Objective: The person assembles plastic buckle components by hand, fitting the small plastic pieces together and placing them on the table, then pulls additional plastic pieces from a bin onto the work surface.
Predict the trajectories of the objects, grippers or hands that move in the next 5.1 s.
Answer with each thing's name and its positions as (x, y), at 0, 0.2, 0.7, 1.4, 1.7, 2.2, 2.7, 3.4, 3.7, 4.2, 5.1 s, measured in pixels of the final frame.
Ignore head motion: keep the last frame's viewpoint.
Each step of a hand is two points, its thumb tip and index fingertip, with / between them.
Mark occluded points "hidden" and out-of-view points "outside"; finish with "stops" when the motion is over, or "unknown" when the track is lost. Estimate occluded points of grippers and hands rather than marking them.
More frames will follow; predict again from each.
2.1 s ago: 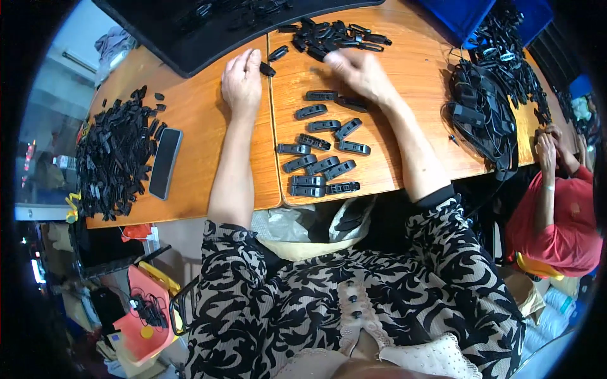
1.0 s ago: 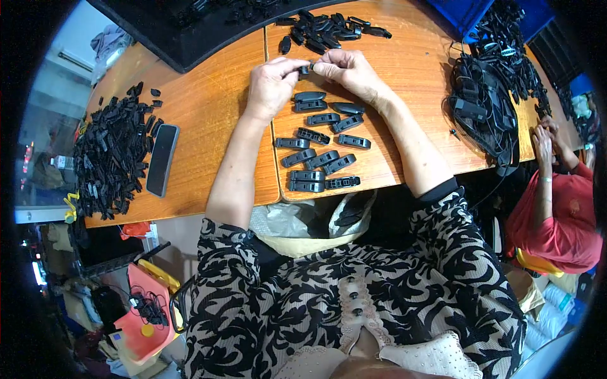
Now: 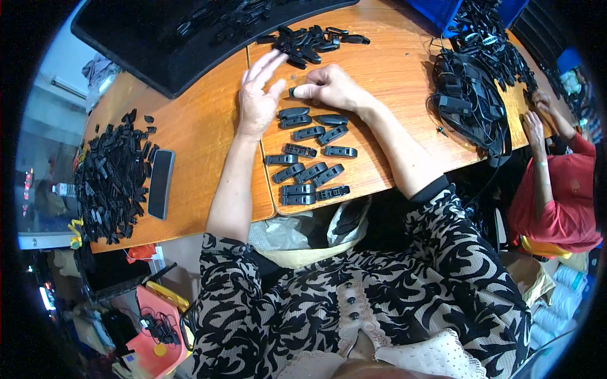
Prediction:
black plastic buckle lever piece: (293, 92) (304, 115) stops
black plastic buckle lever piece: (259, 76) (260, 79) (263, 85) (287, 81) (283, 83) (286, 86) (281, 82) (290, 87) stops
left hand: (282, 81)/(285, 58) (275, 73)/(266, 55) (262, 85)/(264, 68) (294, 91)/(290, 70) (294, 88)/(296, 70) (298, 92)/(294, 74) (291, 91)/(287, 77) (298, 94)/(296, 78) (300, 95)/(297, 79) (301, 93)/(296, 78) (297, 91)/(295, 76)
right hand: (291, 93)/(304, 96) (289, 93)/(301, 88) (339, 60)/(338, 51) (304, 74)/(296, 75) (299, 77)/(293, 75) (306, 66)/(309, 64) (300, 92)/(304, 91) (298, 77)/(299, 85) (302, 79)/(306, 87) (302, 76)/(307, 83) (293, 83)/(302, 94)

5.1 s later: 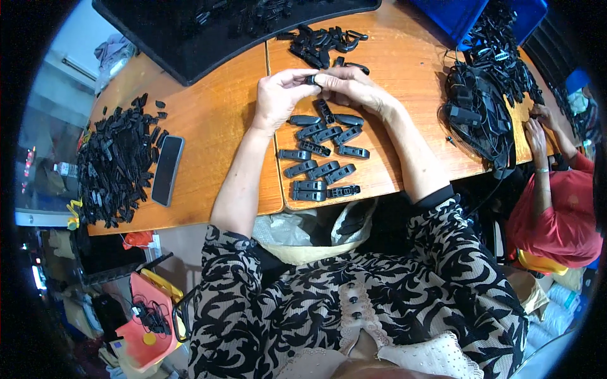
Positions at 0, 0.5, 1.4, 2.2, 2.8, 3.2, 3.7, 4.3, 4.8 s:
black plastic buckle lever piece: (311, 80) (315, 119) stops
black plastic buckle lever piece: hidden hidden (313, 65) (305, 65) (314, 77) (314, 79) (305, 106) (327, 103) (327, 103)
black plastic buckle lever piece: hidden hidden hidden hidden (309, 62) (309, 62) (309, 62) (297, 70) (312, 74)
left hand: (317, 88)/(317, 72) (304, 66)/(304, 52) (311, 71)/(298, 70) (305, 75)/(296, 62) (320, 85)/(315, 71) (318, 88)/(315, 74) (306, 72)/(304, 47) (304, 72)/(304, 61) (321, 85)/(314, 70)
right hand: (315, 79)/(322, 91) (326, 71)/(340, 73) (328, 76)/(330, 71) (305, 96)/(312, 107) (321, 72)/(321, 78) (315, 77)/(323, 83) (308, 105)/(321, 104) (327, 84)/(329, 72) (322, 69)/(320, 79)

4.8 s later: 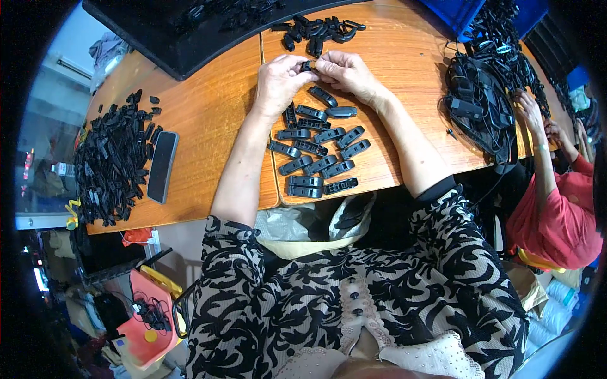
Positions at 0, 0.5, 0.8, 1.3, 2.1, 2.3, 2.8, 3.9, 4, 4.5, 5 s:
black plastic buckle lever piece: (306, 66) (309, 71) (301, 65) (337, 118) hidden hidden hidden hidden hidden hidden hidden
black plastic buckle lever piece: hidden hidden hidden hidden hidden hidden hidden (290, 77) (301, 77) (310, 84) (310, 85)
black plastic buckle: (340, 185) (340, 185) (340, 185) (340, 185) (339, 171) (342, 180) stops
left hand: (315, 77)/(308, 62) (317, 79)/(312, 68) (309, 74)/(310, 61) (301, 58)/(301, 55) (301, 54)/(304, 55) (301, 63)/(299, 61) (280, 38)/(288, 24) (300, 87)/(301, 75) (307, 87)/(306, 77) (309, 92)/(314, 78) (307, 93)/(312, 70)
right hand: (316, 61)/(315, 71) (312, 68)/(322, 76) (308, 62)/(311, 72) (312, 62)/(328, 67) (298, 110)/(315, 105) (309, 106)/(316, 102) (359, 40)/(353, 20) (313, 63)/(307, 66) (311, 67)/(309, 74) (310, 80)/(320, 90) (316, 84)/(319, 94)

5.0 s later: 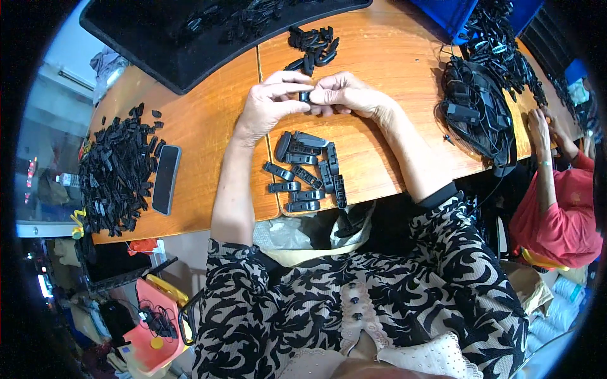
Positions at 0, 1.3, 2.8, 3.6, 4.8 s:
black plastic buckle lever piece: (305, 97) (301, 128) stops
black plastic buckle lever piece: hidden (289, 88) (297, 116) stops
black plastic buckle lever piece: hidden hidden hidden (281, 82) (299, 94)
left hand: (302, 105)/(307, 82) (298, 95)/(291, 81) (291, 85)/(293, 66) (288, 90)/(286, 77) (306, 101)/(309, 86)
right hand: (310, 96)/(314, 106) (308, 78)/(309, 85) (288, 96)/(295, 92) (329, 70)/(329, 58) (303, 92)/(315, 103)

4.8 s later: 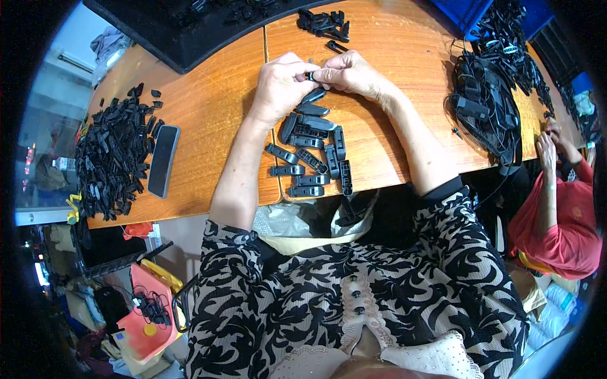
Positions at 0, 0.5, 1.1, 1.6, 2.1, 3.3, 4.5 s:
black plastic buckle lever piece: (309, 76) (314, 74) (318, 89) (327, 123) stops
black plastic buckle lever piece: hidden hidden hidden hidden (285, 53) (314, 72) (321, 80)
black plastic buckle frame: (337, 47) (337, 47) (346, 42) (332, 51) (335, 64) (323, 71) hidden
left hand: (315, 84)/(319, 69) (312, 86)/(315, 69) (308, 98)/(309, 85) (306, 18)/(298, 14) (283, 56)/(283, 44) (306, 72)/(316, 65) (319, 85)/(324, 74)
right hand: (313, 74)/(324, 86) (315, 77)/(319, 86) (323, 58)/(334, 53) (338, 58)/(341, 55) (330, 65)/(339, 59) (314, 70)/(326, 81) (326, 79)/(343, 83)

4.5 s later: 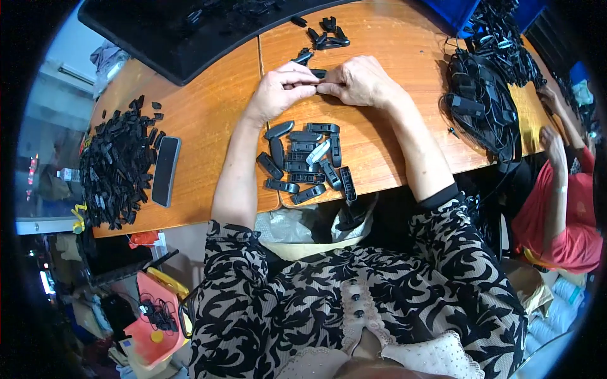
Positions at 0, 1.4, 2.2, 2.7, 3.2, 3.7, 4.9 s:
black plastic buckle lever piece: (315, 87) (308, 104) stops
black plastic buckle lever piece: hidden hidden (303, 72) (297, 69) (307, 79) (298, 76) (307, 102)
left hand: (314, 92)/(318, 81) (285, 20)/(274, 22) (301, 82)/(302, 69) (298, 80)/(296, 65) (305, 87)/(308, 73) (305, 84)/(308, 69) (325, 37)/(320, 35)
right hand: (319, 86)/(337, 88) (334, 62)/(333, 54) (310, 56)/(314, 46) (312, 62)/(316, 73) (308, 75)/(317, 84) (303, 70)/(310, 74) (328, 66)/(329, 53)

